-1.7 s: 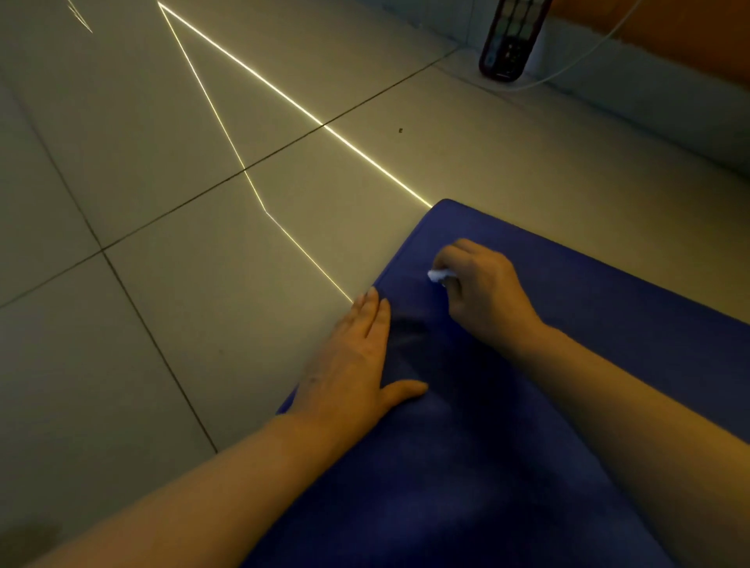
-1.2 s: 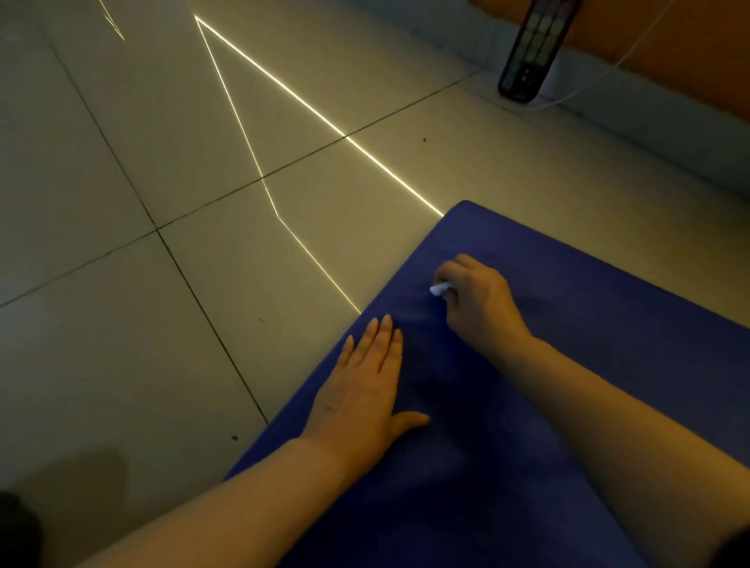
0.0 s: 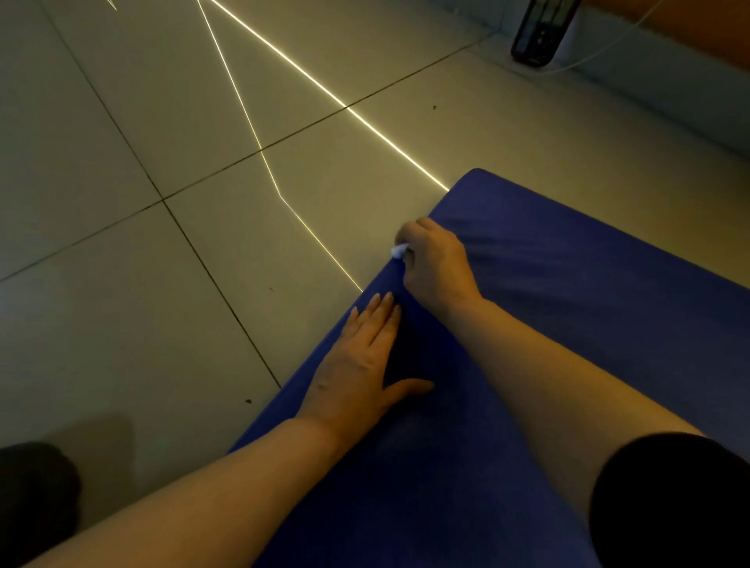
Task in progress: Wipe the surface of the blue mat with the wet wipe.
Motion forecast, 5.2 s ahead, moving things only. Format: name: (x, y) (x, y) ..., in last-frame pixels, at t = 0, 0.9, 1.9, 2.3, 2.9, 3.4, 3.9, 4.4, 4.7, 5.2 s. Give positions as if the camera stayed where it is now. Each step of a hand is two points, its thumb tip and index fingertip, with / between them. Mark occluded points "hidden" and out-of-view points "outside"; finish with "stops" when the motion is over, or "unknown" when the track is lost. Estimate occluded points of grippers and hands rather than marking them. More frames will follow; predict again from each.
small crumpled white wet wipe: (401, 251) (376, 299) (334, 319) (330, 365) (306, 356) (287, 387) (262, 438) (222, 512) (232, 452) (171, 525)
left hand: (431, 374)/(401, 290) (379, 410)/(367, 346) (326, 478)/(322, 413) (325, 479)/(320, 415) outside/(265, 503) outside/(258, 507) outside outside outside outside
right hand: (406, 248)/(400, 254) (378, 294)/(373, 305) (335, 318)/(330, 327) (329, 363)/(331, 373) (307, 349)/(304, 358) (284, 386)/(282, 396) (262, 438)/(259, 451) (221, 510)/(217, 524) (232, 446)/(234, 454) (173, 523)/(170, 528)

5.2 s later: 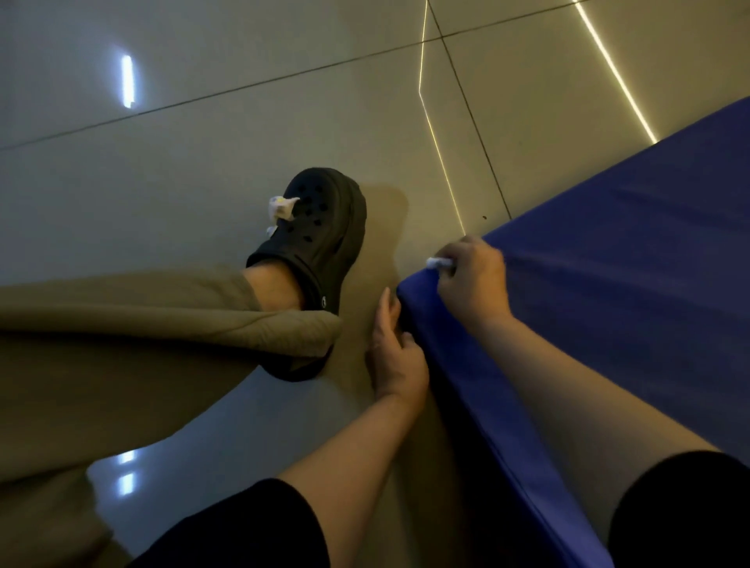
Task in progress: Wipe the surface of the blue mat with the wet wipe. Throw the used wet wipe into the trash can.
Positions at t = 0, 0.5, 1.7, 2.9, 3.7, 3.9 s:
small crumpled white wet wipe: (438, 262) (421, 296) outside hidden hidden hidden
left hand: (404, 335)/(385, 286) (399, 327)/(379, 288) outside unknown
right hand: (442, 261)/(435, 264) (420, 295)/(416, 301) outside unknown

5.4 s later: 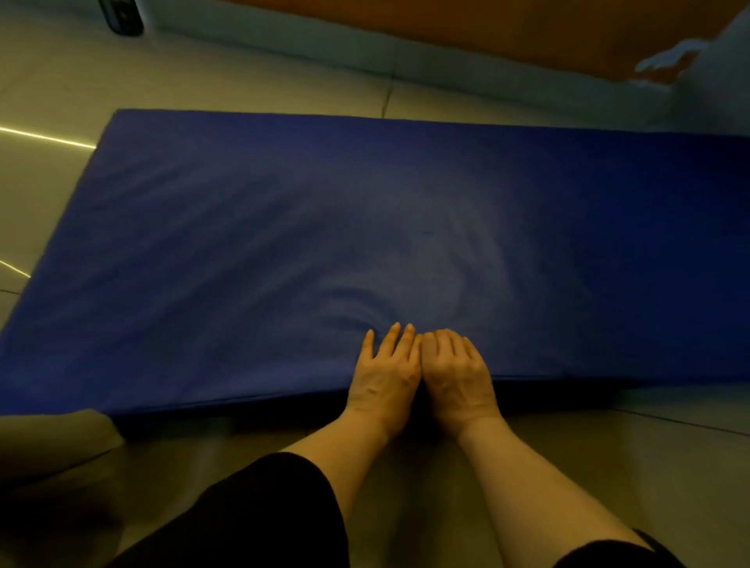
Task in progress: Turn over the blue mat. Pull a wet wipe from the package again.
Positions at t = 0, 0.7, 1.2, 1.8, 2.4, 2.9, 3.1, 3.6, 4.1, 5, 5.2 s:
blue exercise mat: (434, 252) (438, 157) (405, 110) (420, 172) (392, 230) (383, 240) (393, 264) (644, 291) stops
wet wipe package: outside outside outside outside outside outside outside outside outside outside (741, 560)
left hand: (397, 408)/(405, 352) outside unknown
right hand: (431, 367)/(430, 357) outside unknown

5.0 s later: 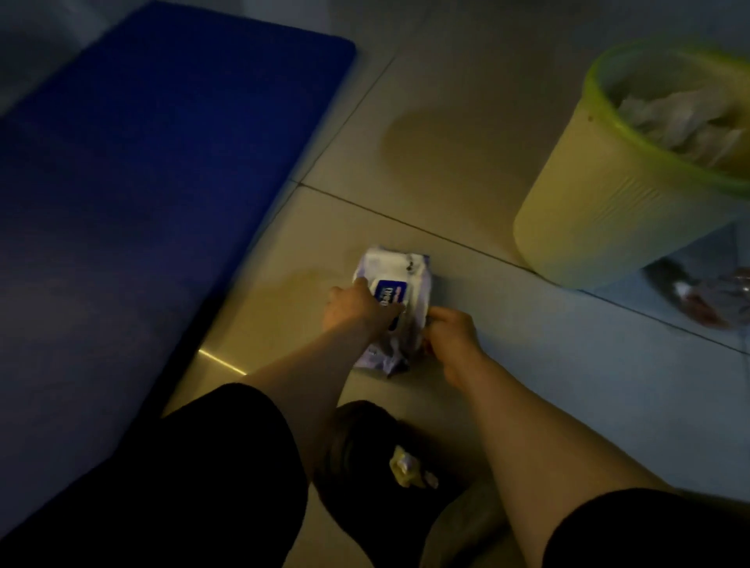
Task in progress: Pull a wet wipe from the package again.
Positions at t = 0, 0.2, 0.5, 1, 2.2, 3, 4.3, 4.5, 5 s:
wet wipe package: (393, 308) (293, 320) (265, 321) (266, 320) (269, 322) (273, 317) (270, 317) (270, 318) (279, 310)
white wet wipe sheet: hidden hidden hidden hidden hidden hidden (292, 275) (314, 260) (354, 371)
left hand: (398, 302)/(367, 286) (314, 309)/(287, 295) (287, 308)/(274, 320) (253, 311)/(247, 300) (273, 322)/(267, 305) (280, 313)/(263, 295) (267, 310)/(256, 287) (282, 317)/(257, 287) (266, 291)/(236, 259)
right hand: (422, 328)/(412, 328) (321, 327)/(316, 331) (305, 320)/(322, 302) (279, 321)/(279, 312) (264, 313)/(279, 301) (275, 306)/(283, 303) (312, 243)/(308, 247) (337, 229)/(325, 224) (296, 309)/(292, 306)

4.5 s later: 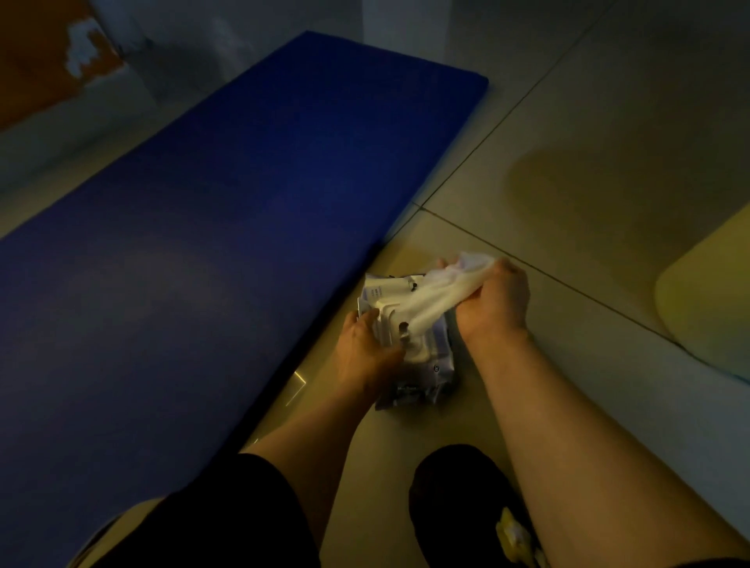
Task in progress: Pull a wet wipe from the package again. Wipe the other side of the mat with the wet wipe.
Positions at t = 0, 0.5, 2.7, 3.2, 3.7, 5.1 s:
white wet wipe sheet: (445, 288) (462, 410) outside hidden outside hidden
left hand: (404, 339)/(380, 303) (391, 309)/(368, 274) outside unknown
right hand: (477, 261)/(464, 254) (412, 332)/(405, 328) outside unknown

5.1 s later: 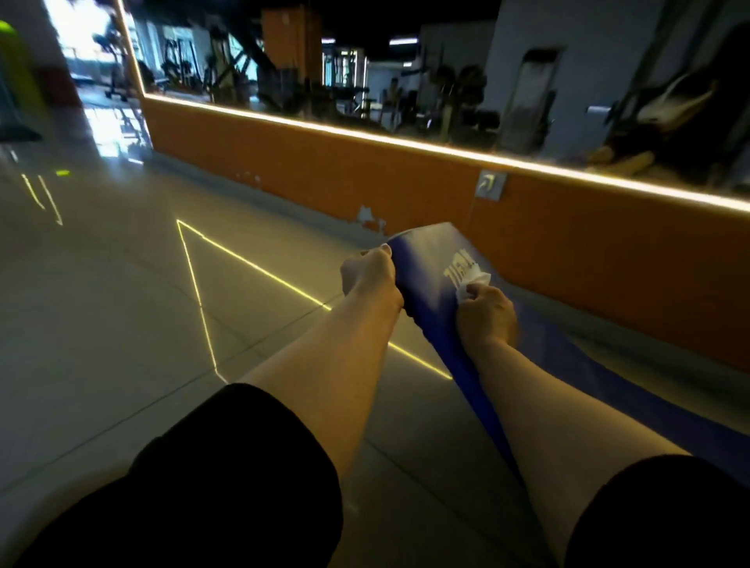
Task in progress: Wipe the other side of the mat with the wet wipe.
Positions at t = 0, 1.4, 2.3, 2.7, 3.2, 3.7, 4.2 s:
blue exercise mat: (574, 392) (466, 419) (443, 413) stops
white wet wipe sheet: (471, 285) (325, 403) (319, 435) (308, 435) (337, 407) stops
left hand: (389, 252)/(389, 256) (295, 431)/(305, 418) (287, 465)/(284, 451) (291, 460)/(286, 446) (310, 454)/(289, 440) (321, 449)/(296, 436) (342, 437)/(315, 417)
right hand: (466, 285)/(468, 288) (332, 423)/(317, 415) (337, 459)/(302, 446) (321, 455)/(293, 444) (348, 420)/(325, 407) (346, 429)/(328, 408) (343, 434)/(326, 410)

